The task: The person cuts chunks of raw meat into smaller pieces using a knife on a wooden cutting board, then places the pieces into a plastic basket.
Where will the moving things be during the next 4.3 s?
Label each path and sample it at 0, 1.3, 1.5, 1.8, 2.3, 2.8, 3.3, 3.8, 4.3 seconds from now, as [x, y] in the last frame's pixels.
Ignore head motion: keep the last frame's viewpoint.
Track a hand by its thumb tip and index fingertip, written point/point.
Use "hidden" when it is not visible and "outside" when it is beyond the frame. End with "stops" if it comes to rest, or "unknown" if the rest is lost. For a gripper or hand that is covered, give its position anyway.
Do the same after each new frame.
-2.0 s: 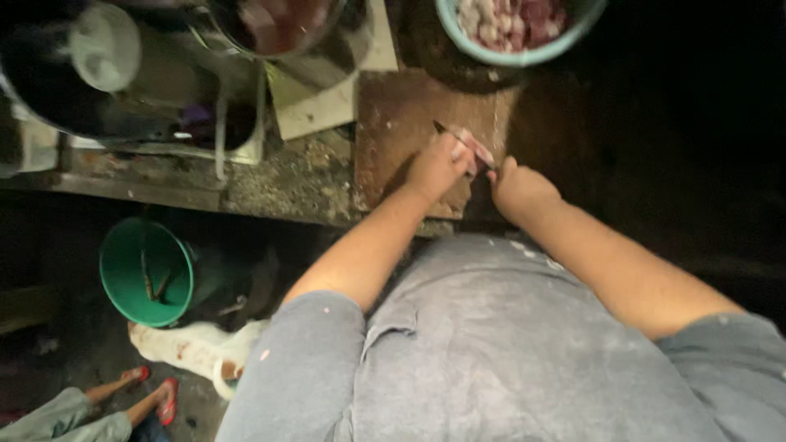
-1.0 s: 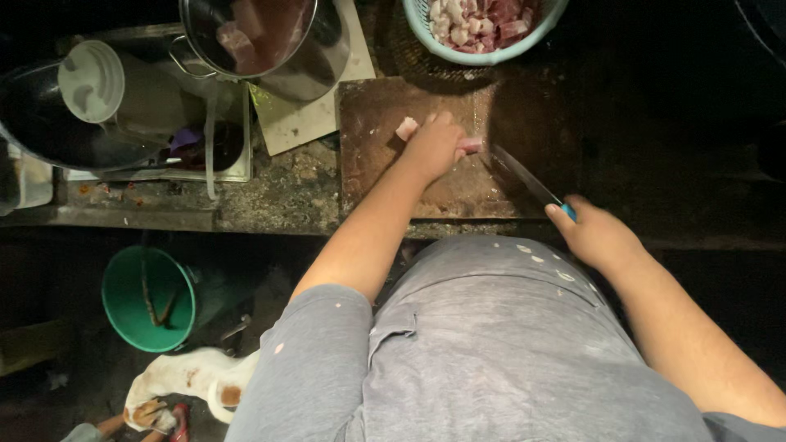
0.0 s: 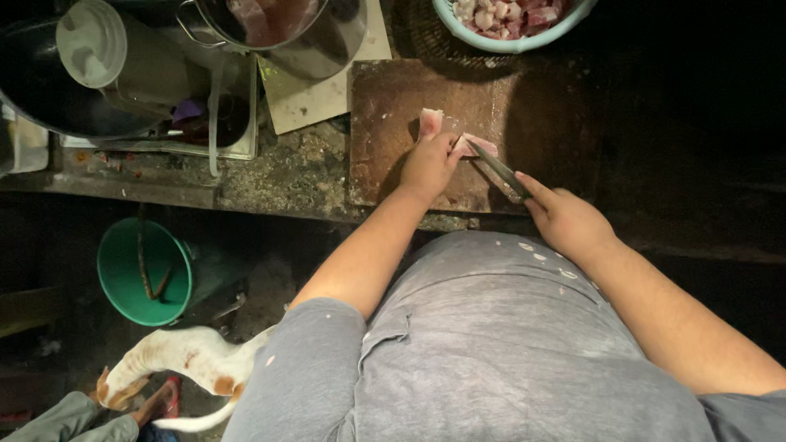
kitchen knife with blue handle: [506, 174] [509, 190] [520, 184] [506, 178] [502, 173] [499, 178] [519, 176] [508, 178] [507, 180]
left hand: [461, 149]/[455, 143] [443, 144]/[456, 121] [465, 152]/[469, 138] [463, 155]/[458, 150] [463, 154]/[458, 150] [460, 151]/[455, 147] [475, 148]/[474, 146] [471, 153]/[465, 152] [466, 146]/[462, 143]
right hand: [528, 207]/[518, 173] [538, 221]/[526, 188] [539, 214]/[530, 178] [528, 210]/[518, 175] [524, 205]/[512, 168] [511, 199]/[501, 167] [535, 208]/[530, 170] [525, 207]/[518, 171] [521, 202]/[513, 170]

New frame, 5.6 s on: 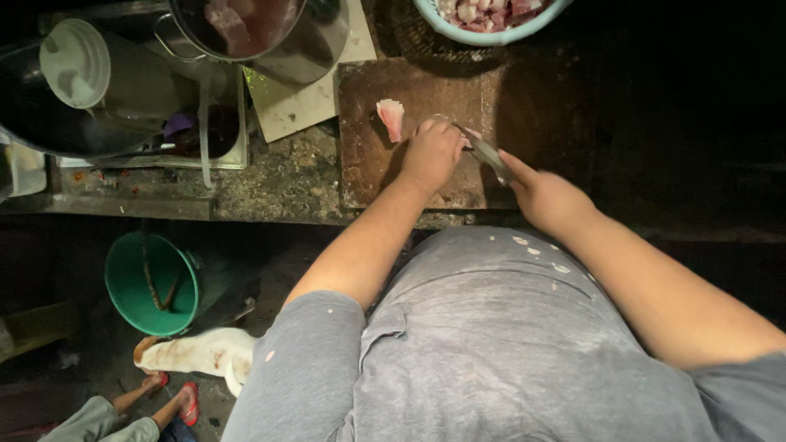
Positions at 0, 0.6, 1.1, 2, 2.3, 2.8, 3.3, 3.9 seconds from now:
kitchen knife with blue handle: [494, 160] [516, 190] [512, 167] [499, 163] [490, 156] [519, 187] [529, 189] [535, 193]
pink strip of raw meat: [469, 138] [466, 137] [470, 140] [463, 139] [467, 135] [440, 143] [475, 134] outside
left hand: [463, 142]/[457, 137] [444, 133]/[448, 117] [464, 143]/[469, 141] [464, 143]/[460, 139] [461, 145]/[457, 142] [408, 125]/[411, 112] [479, 138]/[483, 127] outside
right hand: [512, 188]/[501, 152] [536, 214]/[524, 181] [531, 197]/[524, 159] [510, 184]/[502, 149] [502, 178]/[496, 148] [541, 211]/[530, 179] [553, 215]/[541, 184] [552, 216]/[543, 185]

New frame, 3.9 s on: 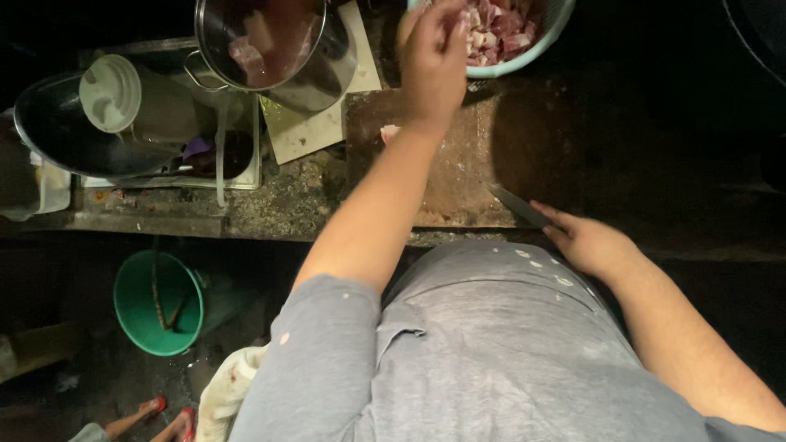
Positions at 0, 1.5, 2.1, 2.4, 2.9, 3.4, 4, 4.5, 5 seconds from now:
kitchen knife with blue handle: [528, 211] [521, 208] [523, 193] [529, 186] [528, 180] [500, 192] [469, 168] [469, 161] [501, 183]
pink meat chunk with white fat: [388, 133] [447, 164] [449, 166] [451, 176] [451, 158] [462, 161] [463, 158] [466, 157] [454, 164]
left hand: [461, 33]/[455, 10] [438, 153]/[443, 144] [443, 160]/[444, 147] [449, 171]/[462, 158] [460, 157]/[442, 147] [458, 169]/[451, 164] [466, 168]/[454, 164] [468, 170]/[454, 165] [459, 172]/[443, 166]
right hand: [545, 233]/[535, 204] [539, 232]/[529, 202] [536, 223]/[544, 207] [541, 215]/[553, 199] [537, 212]/[544, 192] [515, 211]/[511, 197] [482, 182]/[480, 172] [485, 186]/[484, 176] [521, 207]/[519, 198]

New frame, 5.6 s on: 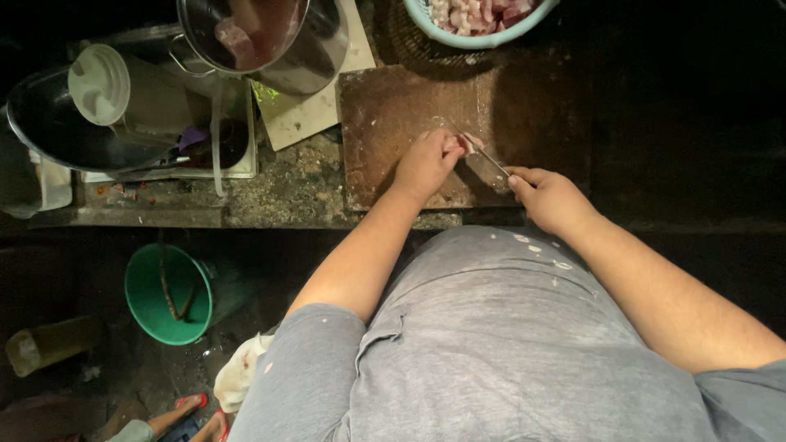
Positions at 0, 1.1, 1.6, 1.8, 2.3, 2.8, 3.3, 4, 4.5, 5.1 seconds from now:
kitchen knife with blue handle: [494, 162] [476, 152] [502, 169] [488, 159] [483, 170] [496, 168] [496, 167] [478, 166] [456, 152] [449, 144]
pink meat chunk with white fat: [463, 144] [461, 146] [452, 150] [453, 153] [454, 146] [452, 149] [440, 149] [445, 141] [442, 144] [437, 149]
left hand: [458, 153]/[448, 141] [459, 152]/[457, 143] [455, 157]/[450, 147] [457, 156]/[443, 158] [455, 149]/[439, 154] [457, 150]/[441, 155] [438, 151]/[427, 155] [445, 147]/[433, 148] [445, 152]/[434, 152] [444, 155]/[430, 157]
right hand: [511, 185]/[509, 176] [499, 171]/[497, 166] [526, 189]/[523, 182] [512, 180]/[509, 172] [498, 181]/[496, 172] [516, 189]/[514, 177] [518, 186]/[515, 176] [497, 179]/[500, 169] [472, 168]/[470, 161] [473, 162]/[474, 157]

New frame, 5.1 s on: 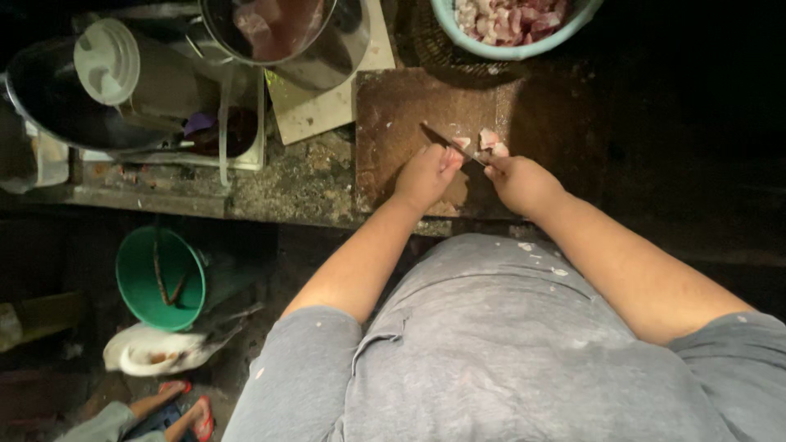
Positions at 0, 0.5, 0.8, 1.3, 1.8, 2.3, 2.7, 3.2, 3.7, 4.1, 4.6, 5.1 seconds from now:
kitchen knife with blue handle: [464, 152] [495, 177] [486, 177] [479, 167] [496, 171] [493, 184] [461, 155] [477, 161] [497, 174] [487, 173] [453, 151] [500, 173]
left hand: [458, 163]/[444, 163] [443, 171]/[448, 158] [449, 172]/[447, 162] [452, 164]/[449, 159] [452, 169]/[447, 162] [460, 166]/[450, 169] [463, 167]/[453, 167] [465, 163]/[459, 161] [462, 158]/[454, 152] [453, 163]/[448, 157] [457, 161]/[450, 156] [453, 161]/[455, 156]
right hand: [488, 173]/[488, 167] [514, 193]/[513, 181] [500, 192]/[499, 181] [502, 191]/[498, 174] [518, 195]/[516, 184] [510, 204]/[509, 189] [481, 178]/[479, 164] [497, 182]/[496, 168] [516, 191]/[516, 182] [505, 191]/[505, 185] [475, 170]/[474, 161] [519, 196]/[516, 193]

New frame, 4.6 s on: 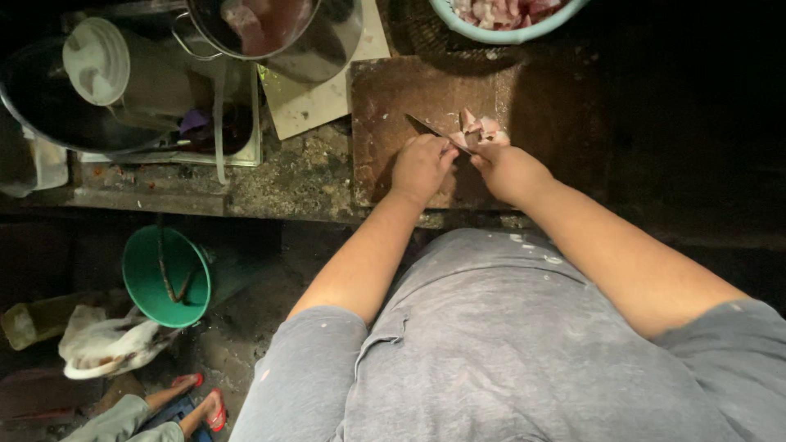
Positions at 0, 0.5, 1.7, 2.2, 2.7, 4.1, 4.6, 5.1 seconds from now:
kitchen knife with blue handle: [452, 141] [501, 163] [494, 160] [475, 175] [467, 160] [498, 167] [528, 138] [507, 162]
pink meat chunk with white fat: [452, 144] [452, 148] [438, 144] [439, 147] [441, 146] [455, 138] [414, 156] [417, 155]
left hand: [456, 152]/[449, 147] [452, 153]/[454, 147] [439, 151]/[438, 143] [438, 152]/[432, 152] [440, 156]/[436, 153] [454, 147]/[448, 141] [481, 141]/[480, 112] [425, 152]/[412, 159]
right hand: [474, 161]/[474, 151] [520, 186]/[518, 183] [518, 187]/[520, 177] [496, 188]/[496, 179] [484, 178]/[487, 174] [515, 189]/[515, 180] [549, 173]/[540, 166] [532, 190]/[529, 180]

